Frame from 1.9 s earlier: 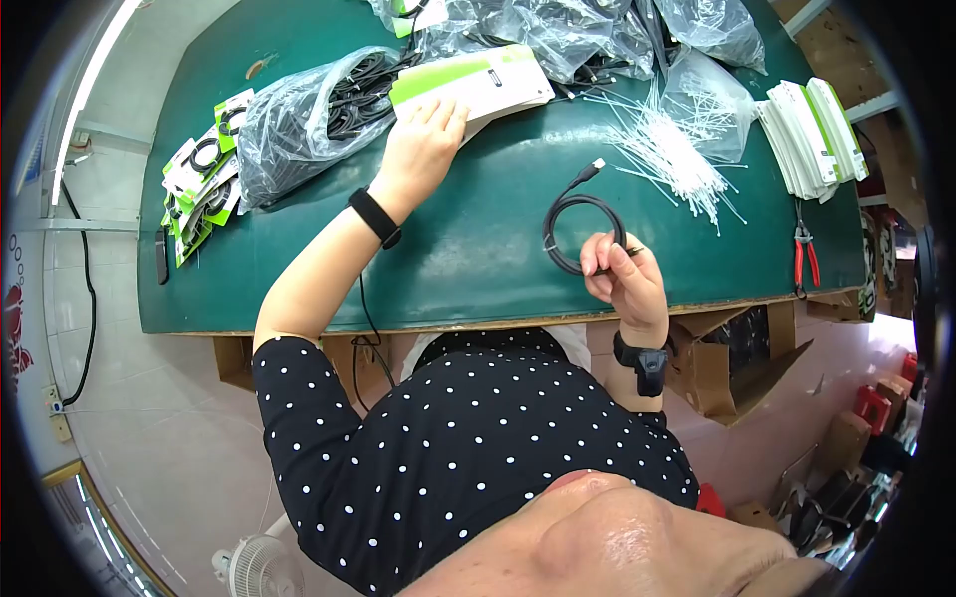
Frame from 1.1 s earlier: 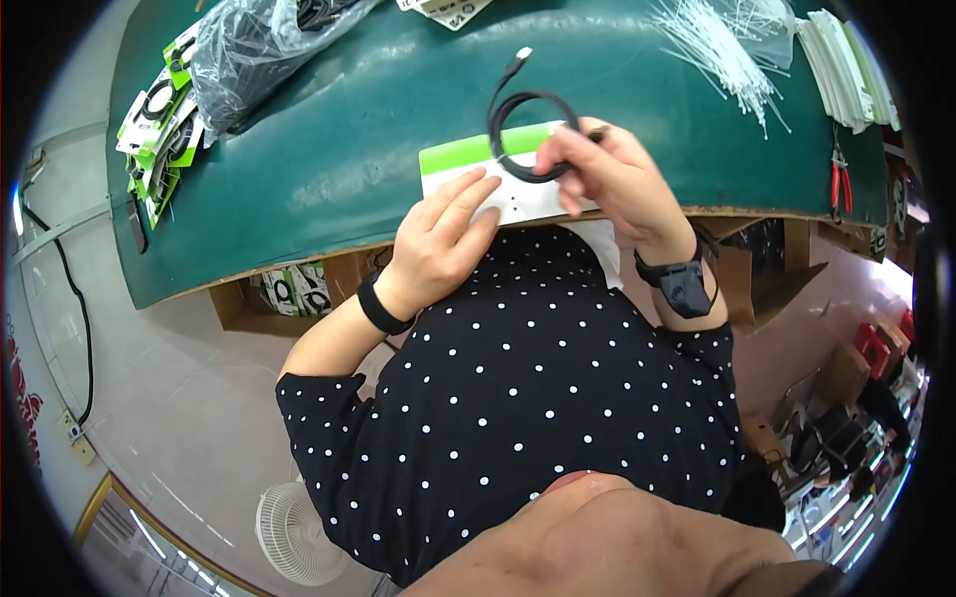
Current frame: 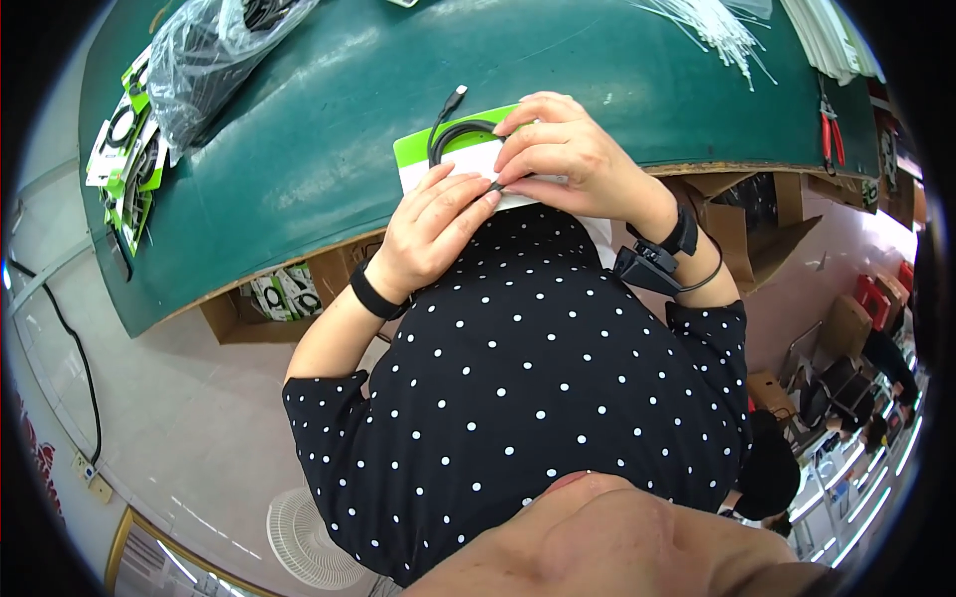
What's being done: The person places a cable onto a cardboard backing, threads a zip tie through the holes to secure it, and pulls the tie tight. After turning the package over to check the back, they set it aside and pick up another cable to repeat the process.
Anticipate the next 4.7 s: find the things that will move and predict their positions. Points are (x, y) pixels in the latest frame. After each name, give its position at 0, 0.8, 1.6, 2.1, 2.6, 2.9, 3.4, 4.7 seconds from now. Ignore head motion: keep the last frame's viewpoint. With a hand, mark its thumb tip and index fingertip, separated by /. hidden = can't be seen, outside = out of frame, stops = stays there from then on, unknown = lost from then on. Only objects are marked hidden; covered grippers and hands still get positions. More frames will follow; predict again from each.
coiled black cable: (466, 146) (468, 157) (425, 86) (420, 82) (414, 78) (411, 78) (406, 78) hidden
green and white backing card: (475, 160) (494, 153) (451, 79) (445, 76) (439, 74) (437, 72) (435, 70) (483, 200)
white zip tie: hidden hidden (623, 79) (519, 134) (476, 154) (476, 158) (468, 158) (480, 128)
left hand: (475, 214)/(493, 194) (470, 217)/(488, 198) (404, 132)/(395, 104) unknown
right hand: (513, 188)/(515, 176) (654, 3)/outside (625, 40)/(607, 33) (508, 107)/(504, 97) (455, 140)/(461, 132) (456, 144)/(462, 135) (446, 141)/(451, 132) (489, 150)/(487, 139)

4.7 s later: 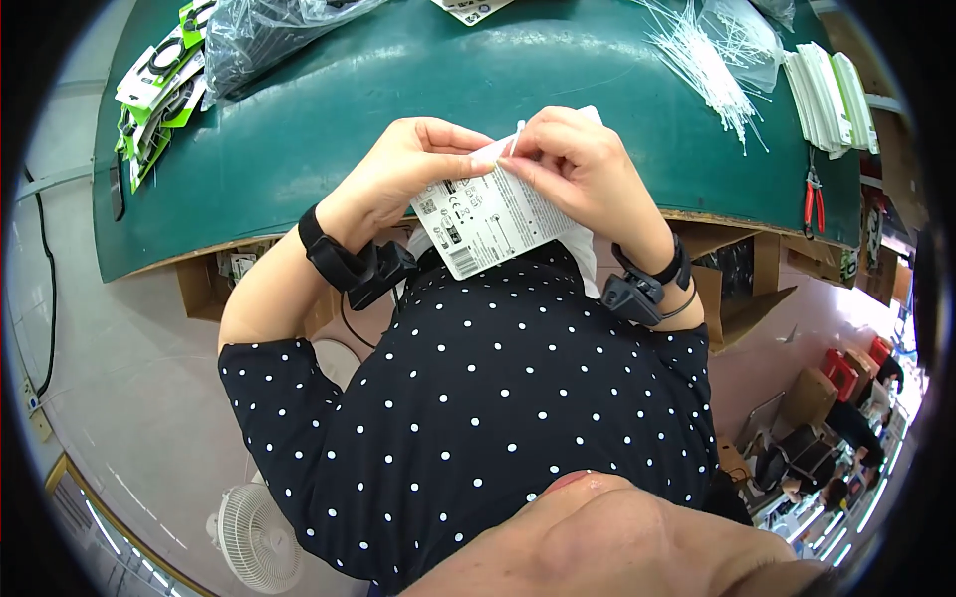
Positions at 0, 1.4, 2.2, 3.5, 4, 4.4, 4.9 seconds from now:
coiled black cable: hidden hidden hidden hidden (495, 208) (499, 205) (490, 183)
green and white backing card: (500, 206) (523, 242) (529, 242) (537, 227) (546, 254) (530, 240) (544, 228)
white zip tie: (515, 140) (513, 195) (521, 189) (507, 186) (499, 183) (511, 181) (522, 197)
left hand: (489, 165)/(495, 151) (514, 205)/(519, 188) (520, 205)/(516, 188) (493, 228)/(489, 206) (497, 261)/(506, 253) (499, 260)/(512, 253) (488, 230)/(497, 223)
right hand: (519, 161)/(519, 151) (537, 196)/(533, 187) (553, 200)/(536, 192) (528, 185)/(532, 210) (519, 196)/(512, 187) (521, 188)/(522, 181) (531, 185)/(537, 182)

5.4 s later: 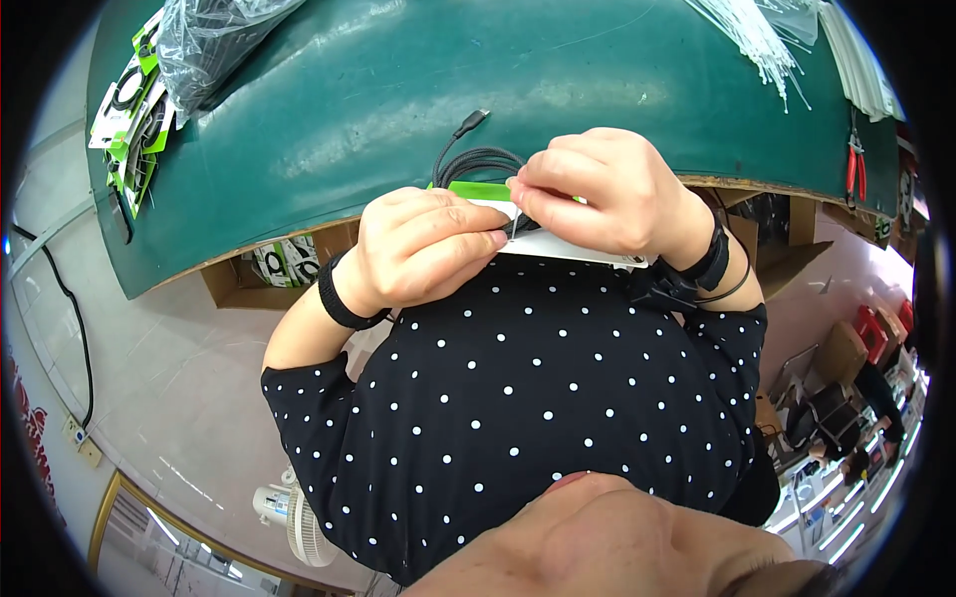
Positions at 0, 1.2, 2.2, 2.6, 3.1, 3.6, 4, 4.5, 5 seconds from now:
coiled black cable: (481, 170) (487, 171) (485, 171) (489, 171) (421, 72) (372, 39) (381, 50) (390, 47) (410, 87)
green and white backing card: (530, 227) (529, 228) (527, 232) (519, 218) (512, 82) (465, 27) (507, 50) (459, 42) (478, 93)
white zip tie: (517, 219) (522, 225) (511, 219) (487, 167) (446, 88) (439, 103) (432, 104) (423, 105) (469, 160)
left hand: (486, 238)/(493, 235) (490, 241)/(491, 236) (492, 237)/(492, 232) (501, 236)/(498, 232) (446, 121)/(432, 122) (422, 101)/(402, 104) (424, 108)/(414, 116) (394, 93)/(384, 98) (420, 134)/(419, 135)
right hand: (541, 207)/(537, 196) (548, 212)/(543, 201) (545, 228)/(539, 216) (555, 235)/(540, 224) (578, 161)/(584, 145) (479, 152)/(478, 133) (467, 141)/(462, 129) (425, 143)/(428, 137) (468, 166)/(467, 151)

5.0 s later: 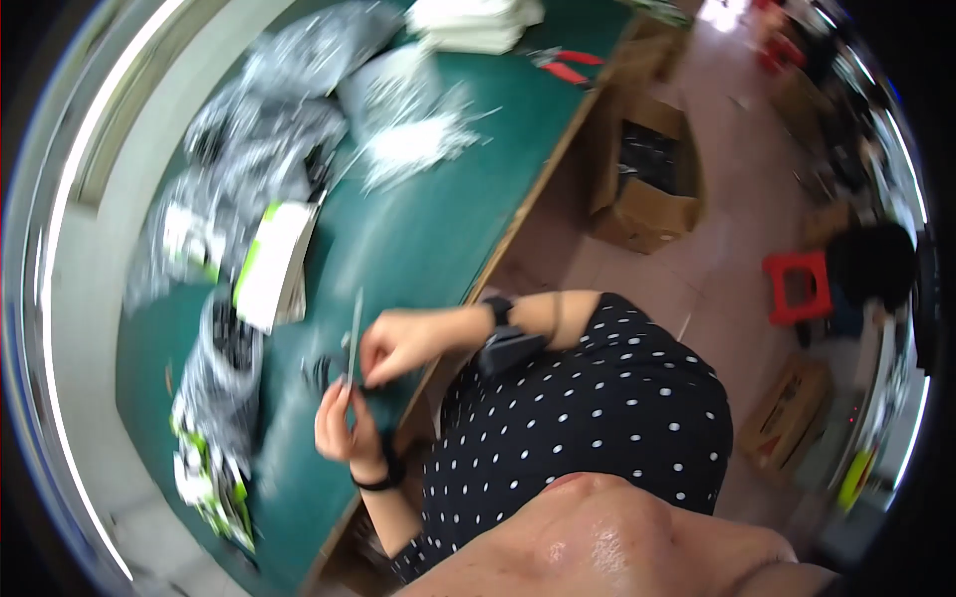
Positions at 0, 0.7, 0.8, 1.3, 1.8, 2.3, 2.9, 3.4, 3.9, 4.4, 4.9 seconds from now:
coiled black cable: (324, 373) (407, 378) (405, 378) (417, 376) (419, 379) (423, 376) (421, 375) (423, 376) (427, 381) (435, 391) (437, 401)
green and white backing card: (353, 351) (416, 375) (413, 377) (422, 374) (422, 375) (428, 373) (426, 372) (427, 371) (430, 379) (437, 391) (436, 398)
white zip tie: (376, 382) (435, 385) (432, 386) (436, 383) (436, 387) (438, 386) (436, 386) (439, 385) (441, 392) (453, 399) (453, 402)
left hand: (350, 389)/(345, 390) (441, 401)/(431, 396) (442, 401)/(424, 395) (404, 384)/(384, 371) (405, 381)/(395, 368) (408, 379)/(399, 367) (403, 374)/(395, 368) (403, 372)/(394, 367) (406, 375)/(397, 365) (427, 396)/(409, 374) (428, 402)/(418, 380)
right hand: (375, 385)/(375, 379) (410, 363)/(400, 351) (410, 361)/(401, 350) (423, 358)/(409, 348) (418, 359)/(401, 352) (421, 352)/(412, 347) (416, 343)/(408, 332) (427, 357)/(429, 343) (426, 358)/(411, 353) (432, 371)/(421, 369) (433, 380)/(425, 377)

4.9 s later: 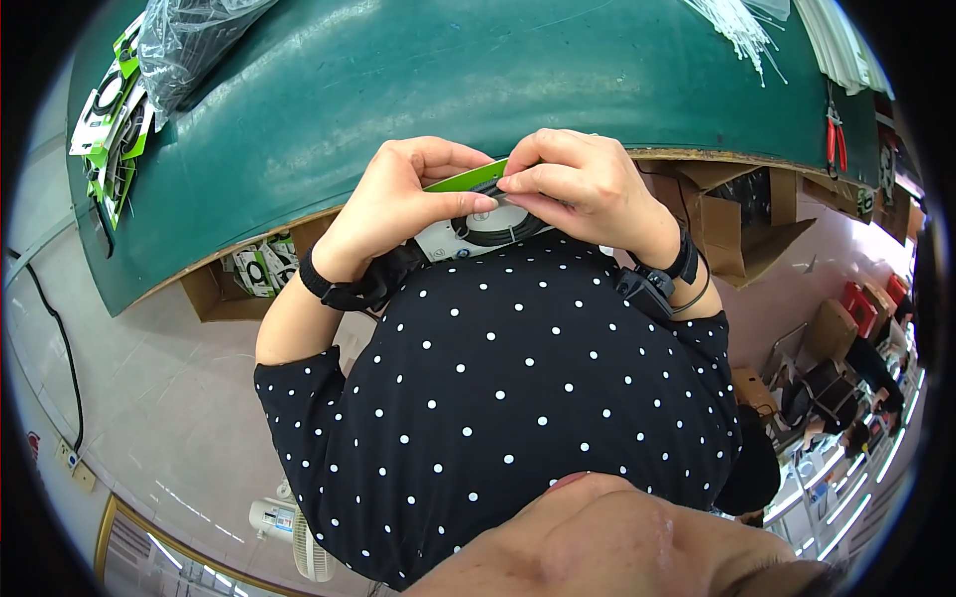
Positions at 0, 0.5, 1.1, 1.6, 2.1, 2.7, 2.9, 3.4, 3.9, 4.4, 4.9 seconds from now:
coiled black cable: (497, 218) (468, 176) (479, 154) (508, 193) (511, 206) (503, 206) hidden hidden hidden (505, 160) (406, 69)
green and white backing card: (500, 213) (488, 136) (495, 137) (518, 167) (515, 189) (525, 176) (520, 174) (518, 178) (529, 179) (525, 140) (433, 19)
white zip tie: (511, 234) (506, 209) (500, 175) hidden hidden (504, 109) (499, 94) (504, 83) (514, 80) (535, 190) (365, 0)
white zip tie: hidden hidden hidden outside outside (519, 120) (511, 125) (510, 127) (506, 147) (449, 126) (410, 115)
white zip tie: hidden hidden hidden hidden (644, 4) outside stops
left hand: (486, 209)/(488, 168) (452, 165)/(456, 128) (446, 158)/(448, 118) (463, 198)/(466, 156) (463, 218)/(468, 180) (468, 209)/(469, 184) (468, 213)/(469, 195) (469, 221)/(475, 212) (469, 212)/(474, 196) (458, 159)/(449, 115) (382, 112)/(360, 85)
right hand: (518, 193)/(520, 184) (497, 160)/(491, 147) (680, 3)/outside outside outside (554, 91)/(535, 84) (545, 110)/(524, 104) (547, 123)/(530, 117) (537, 137)/(522, 134) (550, 141)/(516, 108) outside

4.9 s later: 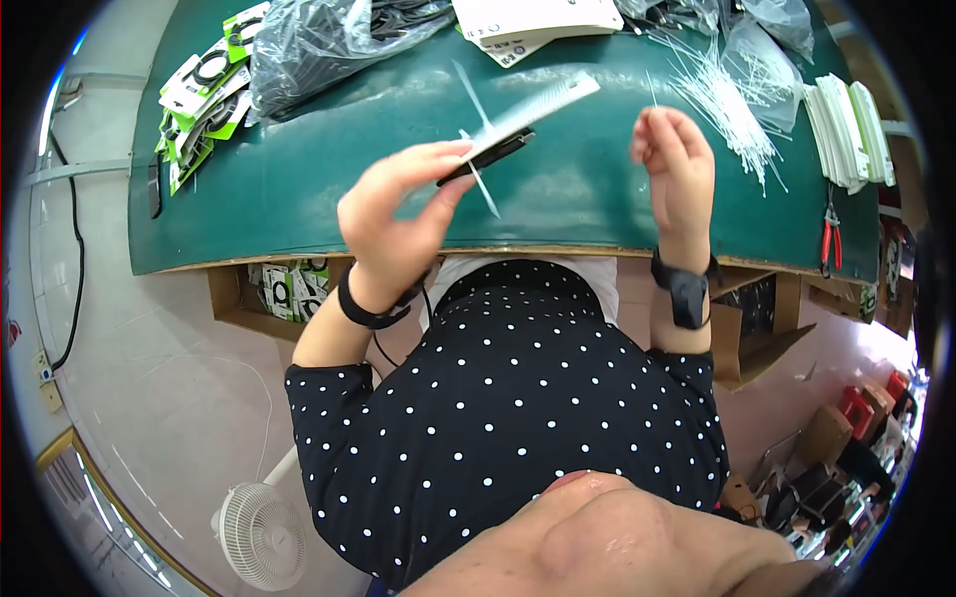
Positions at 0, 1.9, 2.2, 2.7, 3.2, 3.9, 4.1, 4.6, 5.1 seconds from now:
coiled black cable: (488, 155) hidden hidden hidden (521, 202) stops
green and white backing card: (515, 122) (501, 165) (505, 181) (517, 176) (518, 194) (521, 203) stops
white zip tie: (472, 94) (449, 104) (458, 111) (483, 110) (548, 224) (557, 223) (558, 221) (557, 219) hidden
white zip tie: (484, 190) (486, 249) (488, 268) (491, 249) (507, 168) stops
left hand: (463, 182)/(455, 158) (460, 227)/(469, 221) (461, 246)/(470, 241) (476, 222)/(480, 216) (495, 185)/(492, 166) (499, 187)/(499, 176) (498, 188)/(499, 175) (498, 185)/(498, 174) (499, 186)/(506, 175)
right hand: (655, 116)/(640, 104) (505, 274)/(504, 265) (509, 289)/(506, 280) (512, 278)/(510, 269) (529, 186)/(526, 179) (524, 180)/(516, 159) (523, 176)/(515, 154) (520, 182)/(516, 160) (526, 187)/(521, 162)

